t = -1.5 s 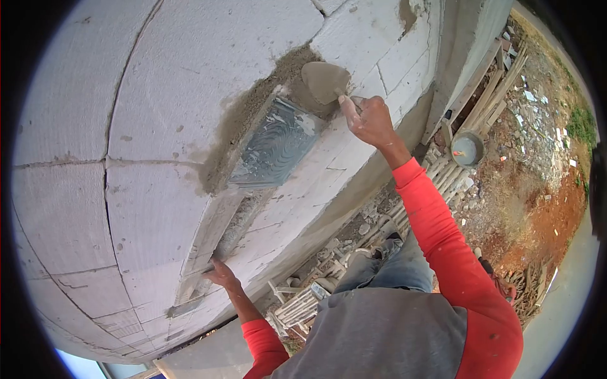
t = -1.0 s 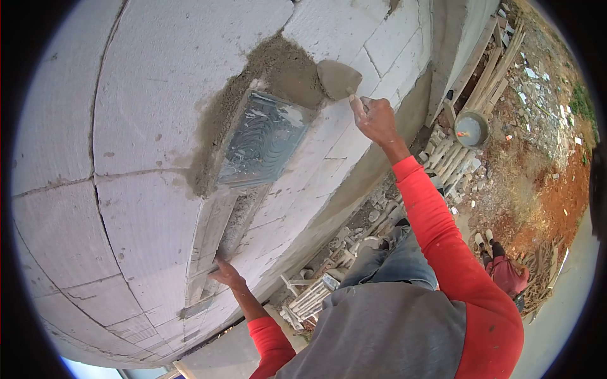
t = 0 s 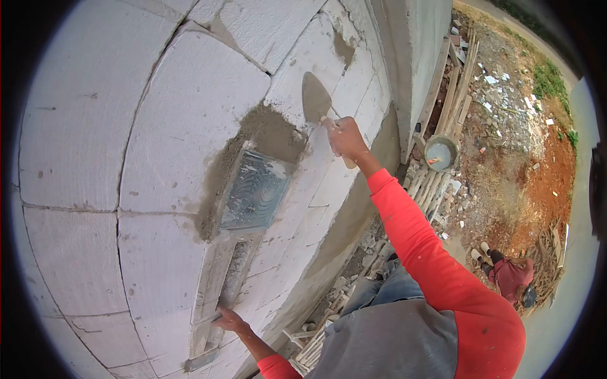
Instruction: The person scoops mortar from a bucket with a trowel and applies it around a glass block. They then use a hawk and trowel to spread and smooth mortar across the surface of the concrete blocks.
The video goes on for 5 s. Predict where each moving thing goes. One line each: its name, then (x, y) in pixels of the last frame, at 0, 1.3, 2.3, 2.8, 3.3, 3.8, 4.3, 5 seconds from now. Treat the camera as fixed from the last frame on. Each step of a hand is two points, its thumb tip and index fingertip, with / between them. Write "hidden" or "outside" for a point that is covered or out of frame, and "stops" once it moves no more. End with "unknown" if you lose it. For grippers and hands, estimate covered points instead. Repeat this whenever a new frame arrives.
pointed steel trowel: (318, 102) (229, 153) (258, 185) (363, 105) (387, 186) (430, 173) (430, 160) (434, 167)
left hand: (215, 302)/(209, 317) (218, 303)/(213, 318) (220, 302)/(215, 319) (221, 310)/(222, 316) (253, 212)/(275, 226) (285, 168)/(298, 191) (297, 172)/(304, 195) (215, 227)/(249, 229)
right hand: (324, 123)/(337, 143) (238, 134)/(255, 115) (277, 204)/(301, 204) (372, 133)/(387, 157) (392, 210)/(400, 226) (431, 194)/(437, 213) (431, 182)/(439, 199) (437, 185)/(444, 204)

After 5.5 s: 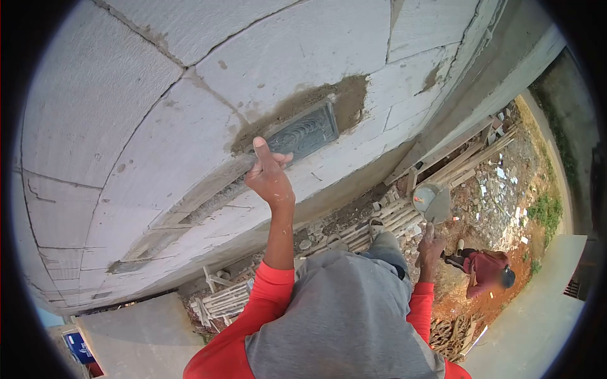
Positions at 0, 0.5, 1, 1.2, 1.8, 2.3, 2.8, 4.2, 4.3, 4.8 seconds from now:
pointed steel trowel: (437, 209) (426, 204) (416, 201) (411, 194) (428, 172) outside outside outside outside (489, 24)
left hand: (262, 141)/(285, 160) (322, 103)/(331, 131) (230, 172)/(256, 181) (271, 143)/(285, 148) (325, 249)/(324, 251) (307, 246)/(309, 248) (109, 161)/(120, 140) outside/(269, 377) outside (178, 344)/(179, 341)
right hand: (430, 224)/(424, 239) (419, 218)/(416, 233) (410, 215)/(411, 235) (404, 215)/(408, 230) (418, 199)/(418, 200) (462, 6)/(458, 18) outside/(448, 15) (498, 0)/(502, 11) (508, 14)/(511, 23) (501, 52)/(503, 53)

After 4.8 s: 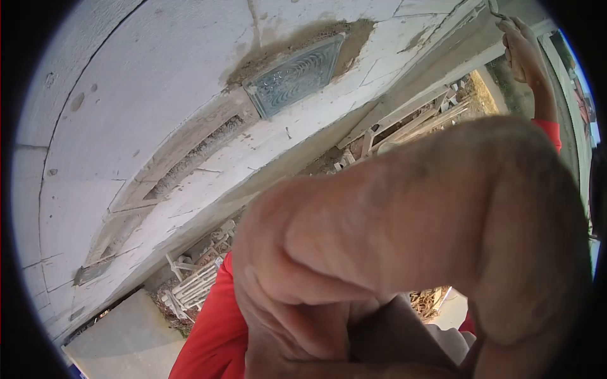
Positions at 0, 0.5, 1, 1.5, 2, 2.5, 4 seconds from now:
pointed steel trowel: (494, 8) (489, 6) (497, 19) hidden hidden hidden outside
left hand: (475, 369)/(539, 317) (485, 377)/(487, 360) outside/(519, 361) (483, 315)/(470, 302) (461, 307)/(452, 293) (441, 310)/(432, 294) (343, 375)/(329, 353)
right hand: (501, 30)/(500, 31) (502, 43)/(505, 42) (514, 66)/(512, 60) (524, 17)/(519, 10) unknown

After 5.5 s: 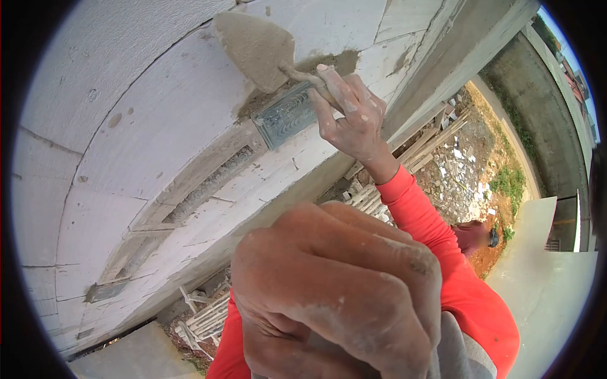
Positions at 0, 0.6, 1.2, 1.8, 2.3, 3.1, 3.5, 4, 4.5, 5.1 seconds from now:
pointed steel trowel: (260, 53) (331, 25) (140, 138) (72, 210) (28, 246) (36, 245) (95, 250) hidden (249, 14) (273, 120)
left hand: outside/(395, 360) outside unknown
right hand: (321, 86)/(326, 64) (327, 69)/(340, 50) (220, 141)/(197, 118) (128, 171)/(118, 159) (41, 198)/(38, 175) (87, 208)/(80, 192) (116, 206)/(114, 186) unknown

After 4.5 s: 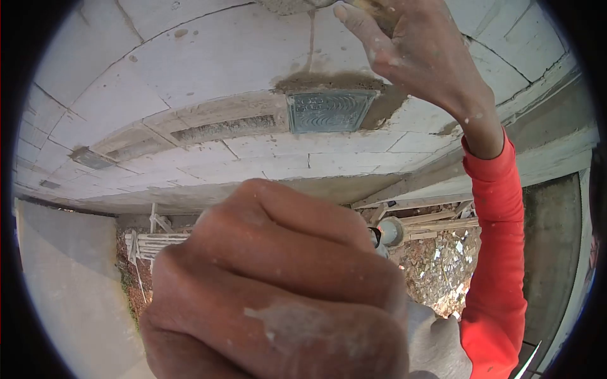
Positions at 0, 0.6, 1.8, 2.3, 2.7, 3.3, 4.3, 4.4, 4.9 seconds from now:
pointed steel trowel: (299, 5) (296, 101) (313, 178) (391, 165) (407, 175) (382, 170) (379, 252) (378, 225) (310, 225)
left hand: (408, 364)/(387, 324) (346, 255)/(356, 221) (319, 251)/(318, 247) (324, 207)/(327, 208) (294, 257)/(288, 262) (265, 264)/(254, 270) (314, 191)/(320, 194) (291, 222)/(289, 219) (247, 274)/(248, 275)
right hand: (363, 22)/(371, 30) (340, 105)/(341, 105) (323, 187)/(326, 182) (405, 168)/(409, 166) (402, 183)/(398, 183) (377, 176)/(371, 177) (380, 257)/(386, 256) (379, 237)/(380, 238) (321, 232)/(325, 229)

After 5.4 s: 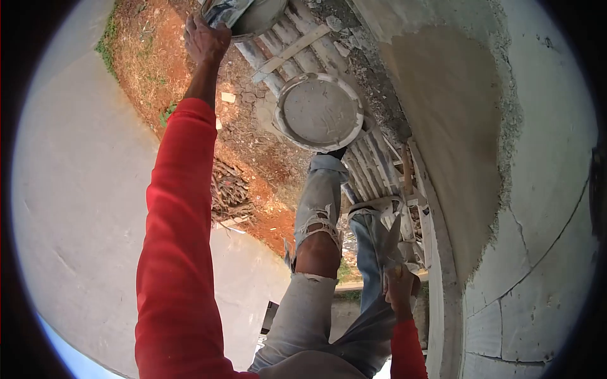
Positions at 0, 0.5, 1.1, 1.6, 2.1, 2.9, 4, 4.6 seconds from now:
pointed steel trowel: (391, 243) (407, 246) (435, 301) (433, 320) (437, 339) (278, 328) (348, 291) (380, 250)
rectangular plastering hawk: (226, 9) (254, 100) (280, 105) (300, 121) (389, 253) (418, 307) (419, 240) (410, 233)
white-rimmed mortar bucket: (320, 112) (320, 112) (321, 111) (328, 118) (394, 236) (419, 293) (385, 243) (385, 243)
left hand: (222, 21)/(196, 12) (253, 108)/(259, 105) (274, 112)/(285, 110) (304, 135)/(315, 131) (397, 301)/(403, 307) (417, 336)/(417, 331) (417, 259)/(416, 258) (422, 254)/(417, 251)
right hand: (388, 270)/(391, 272) (398, 278)/(400, 280) (421, 325)/(422, 328) (415, 340)/(415, 345) (420, 354)/(422, 354) (266, 335)/(258, 332) (338, 304)/(332, 299) (382, 247)/(376, 245)

